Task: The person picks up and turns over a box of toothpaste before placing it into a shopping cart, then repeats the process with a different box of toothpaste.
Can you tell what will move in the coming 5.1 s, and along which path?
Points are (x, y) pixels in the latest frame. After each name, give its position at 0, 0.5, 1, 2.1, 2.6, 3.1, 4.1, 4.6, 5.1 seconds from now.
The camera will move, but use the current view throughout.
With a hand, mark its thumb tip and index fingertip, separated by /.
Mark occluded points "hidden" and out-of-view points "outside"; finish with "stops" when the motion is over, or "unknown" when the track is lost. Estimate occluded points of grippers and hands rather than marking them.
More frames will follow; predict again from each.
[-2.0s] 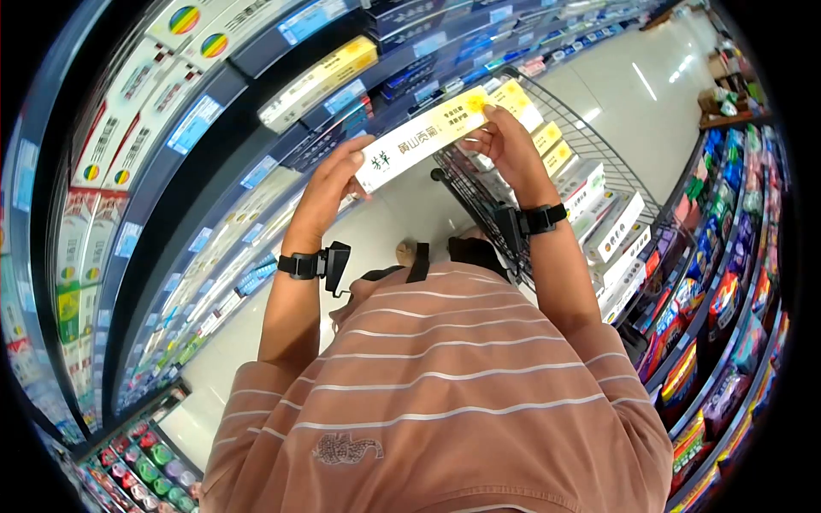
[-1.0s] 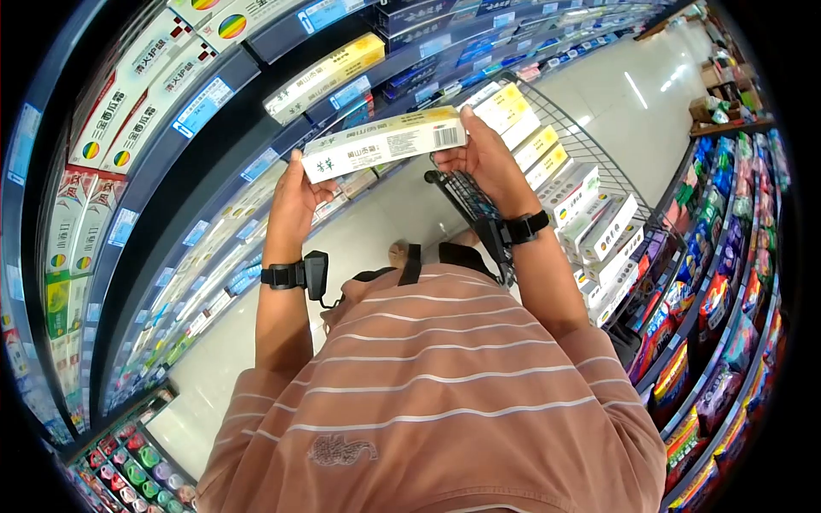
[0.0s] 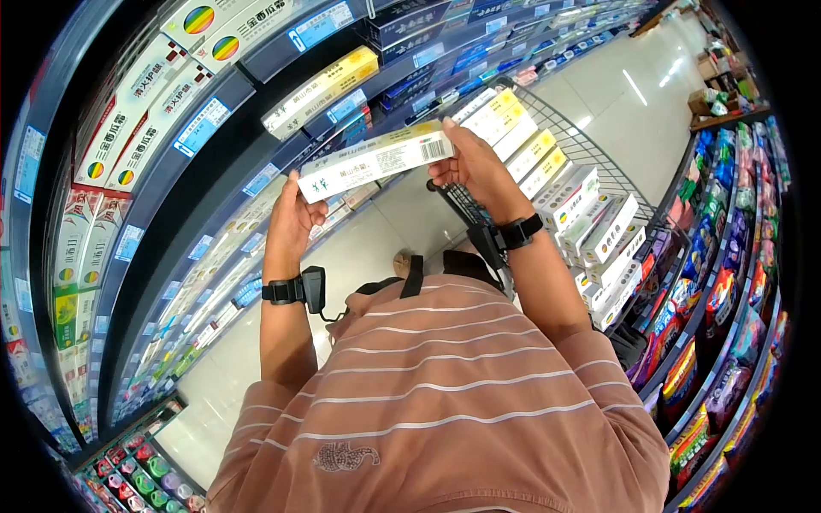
white and yellow toothpaste box: (375, 160) (379, 155) (387, 158) (397, 164) (454, 186) (391, 155) (324, 92) (321, 87) (315, 84)
left hand: (291, 173)/(319, 179) (318, 195)/(313, 161) (322, 200)/(320, 171) (330, 213)/(329, 189) (393, 258)/(388, 238) (325, 196)/(321, 158) (292, 133)/(274, 112) (288, 124)/(272, 106) (385, 126)/(375, 111)
right hand: (451, 122)/(429, 140) (449, 143)/(435, 118) (455, 127)/(439, 111) (478, 140)/(459, 109) (550, 134)/(539, 96) (453, 110)/(432, 109) (450, 117)/(433, 124) (451, 123)/(435, 131) (485, 153)/(468, 155)

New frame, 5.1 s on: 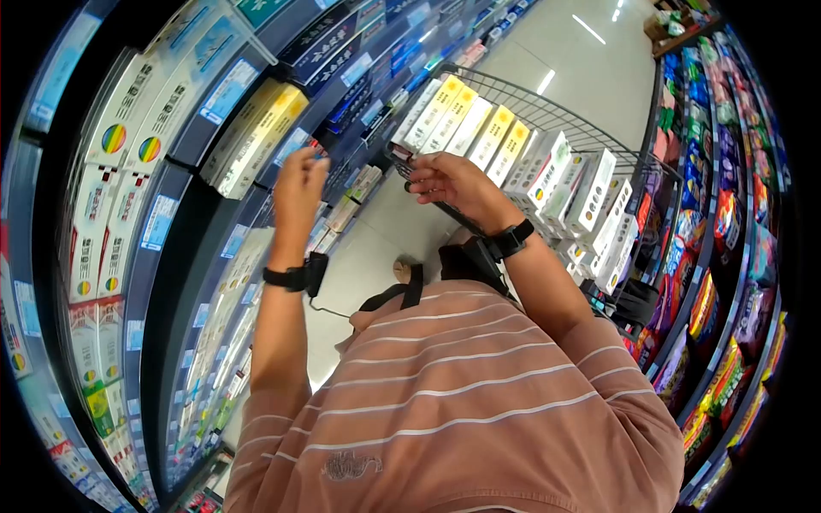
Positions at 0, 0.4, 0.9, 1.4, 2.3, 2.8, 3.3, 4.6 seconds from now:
white and yellow toothpaste box: (434, 112) (434, 112) (439, 108) (438, 105) (414, 132) (332, 198) (307, 226) (316, 221)
left hand: (326, 163)/(313, 151) (421, 139)/(401, 125) (413, 143)/(403, 131) (407, 131)/(407, 129) (344, 166)/(362, 172) (263, 223)/(300, 221) (253, 248)/(285, 241) (255, 243)/(286, 237)
right hand: (433, 159)/(417, 165) (501, 163)/(485, 167) (507, 159)/(495, 166) (508, 161)/(496, 168) (488, 115)/(473, 109) (402, 134)/(388, 142) (380, 154)/(372, 163) (396, 137)/(381, 167)

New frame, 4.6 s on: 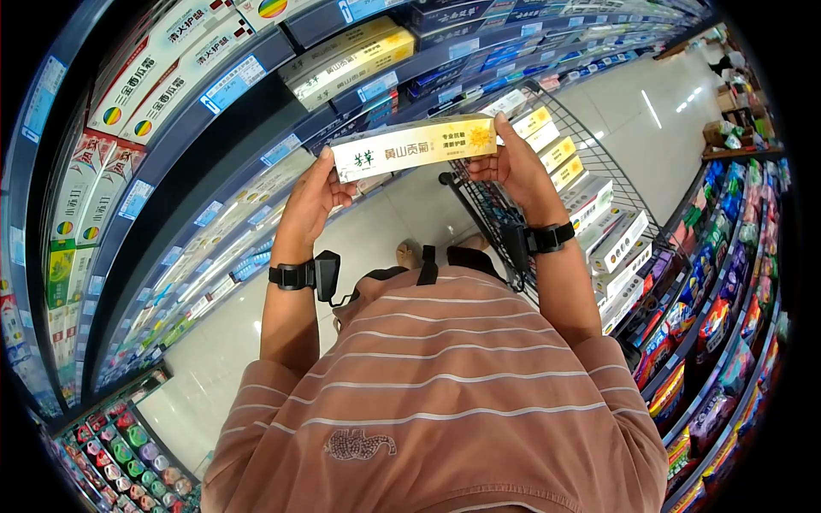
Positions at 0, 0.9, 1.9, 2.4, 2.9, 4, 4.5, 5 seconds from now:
white and yellow toothpaste box: (414, 147) (410, 141) (407, 144) (406, 144) (406, 143) (386, 133) (382, 117) (362, 81)
left hand: (323, 150)/(352, 160) (333, 160)/(343, 145) (342, 189)/(331, 140) (343, 185)/(327, 138) (343, 184)/(329, 139) (333, 161)/(322, 146) (336, 159)/(320, 134) (323, 124)/(305, 107)
right hand: (500, 114)/(470, 135) (495, 130)/(475, 126) (485, 147)/(474, 112) (484, 145)/(474, 107) (483, 143)/(470, 111) (460, 100)/(446, 120) (457, 84)/(438, 98) (467, 106)/(452, 112)

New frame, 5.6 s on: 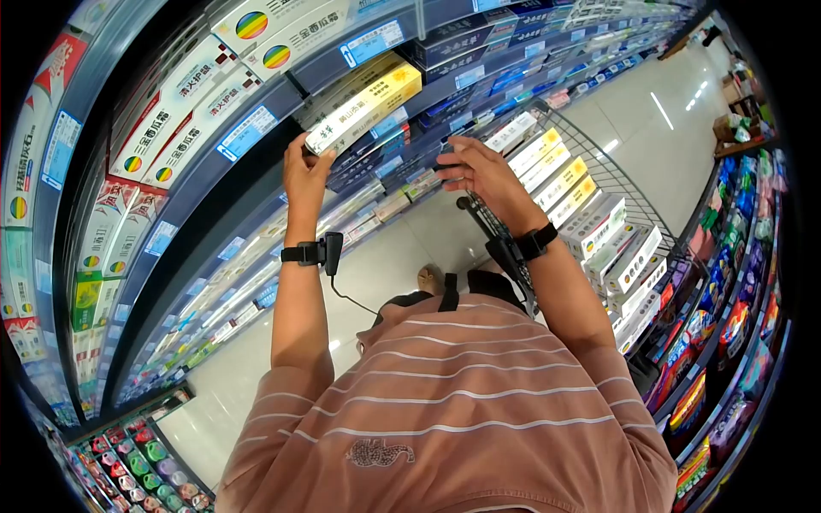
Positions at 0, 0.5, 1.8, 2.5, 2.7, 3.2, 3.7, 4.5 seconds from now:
white and yellow toothpaste box: (559, 183) (559, 183) (585, 177) (542, 160) (488, 173) (414, 214) (448, 184) (525, 181)
left hand: (332, 151)/(314, 136) (326, 140)/(302, 128) (536, 218)/(534, 193) (445, 192)/(457, 172) (392, 200)/(406, 182) (285, 240)/(308, 229) (285, 216)/(318, 204) (309, 193)/(360, 196)
right hand: (462, 147)/(450, 142) (450, 151)/(441, 150) (563, 208)/(558, 206) (579, 156)/(557, 151) (525, 124)/(505, 129) (446, 135)/(426, 147) (459, 117)/(440, 145) (505, 119)/(486, 161)

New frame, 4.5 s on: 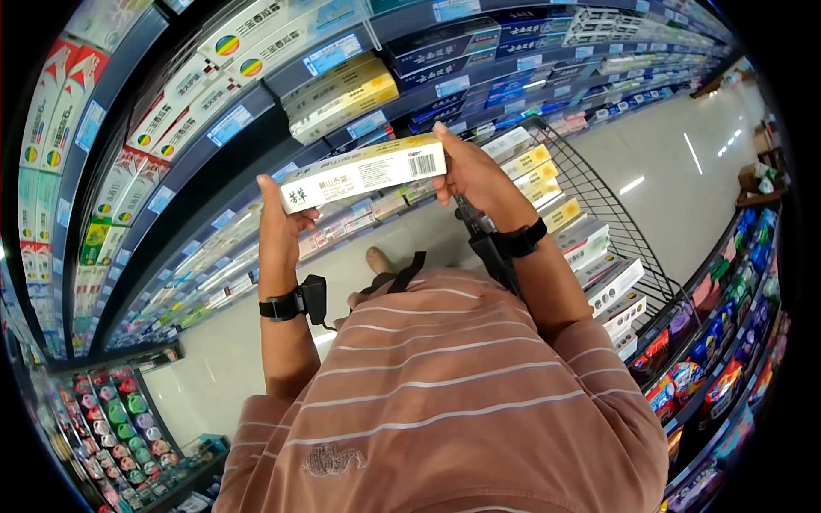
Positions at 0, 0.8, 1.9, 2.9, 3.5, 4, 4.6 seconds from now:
white and yellow toothpaste box: (363, 172) (361, 171) (366, 166) (363, 157) (359, 143) (343, 113) (335, 103)
left hand: (259, 177)/(308, 186) (264, 174)/(307, 186) (283, 177)/(303, 175) (308, 186)/(298, 163) (318, 182)/(303, 161) (305, 151)/(291, 135) (297, 136)/(284, 123)
right hand: (441, 124)/(424, 164) (434, 124)/(422, 166) (435, 141)/(429, 156) (433, 142)/(422, 124) (418, 123)/(415, 111) (392, 101)/(393, 90) (377, 99)/(379, 90)

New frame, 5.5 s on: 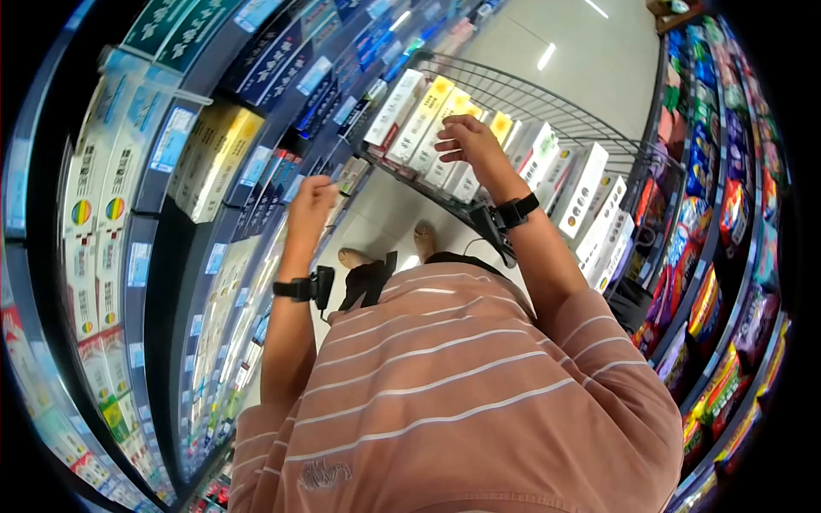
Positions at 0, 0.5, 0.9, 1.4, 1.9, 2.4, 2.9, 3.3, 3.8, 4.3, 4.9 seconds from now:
white and yellow toothpaste box: (495, 133) (486, 153) (467, 152) (372, 165) (304, 188) (309, 200) (314, 192) (310, 201) (295, 210) (258, 205) (259, 209)
left hand: (334, 189)/(328, 183) (470, 207)/(460, 161) (440, 173)/(433, 158) (318, 208)/(329, 189) (251, 235)/(258, 219) (249, 251)/(262, 234) (252, 244)/(267, 223) (243, 252)/(269, 236) (229, 258)/(261, 247) (220, 258)/(215, 237) (240, 265)/(211, 246)
right hand: (450, 126)/(442, 123) (511, 155)/(506, 150) (505, 150)/(500, 144) (441, 115)/(427, 116) (365, 133)/(362, 142) (362, 137)/(354, 142) (370, 129)/(361, 144) (360, 127)/(357, 154) (336, 135)/(341, 163) (308, 158)/(303, 146) (310, 167)/(288, 138)

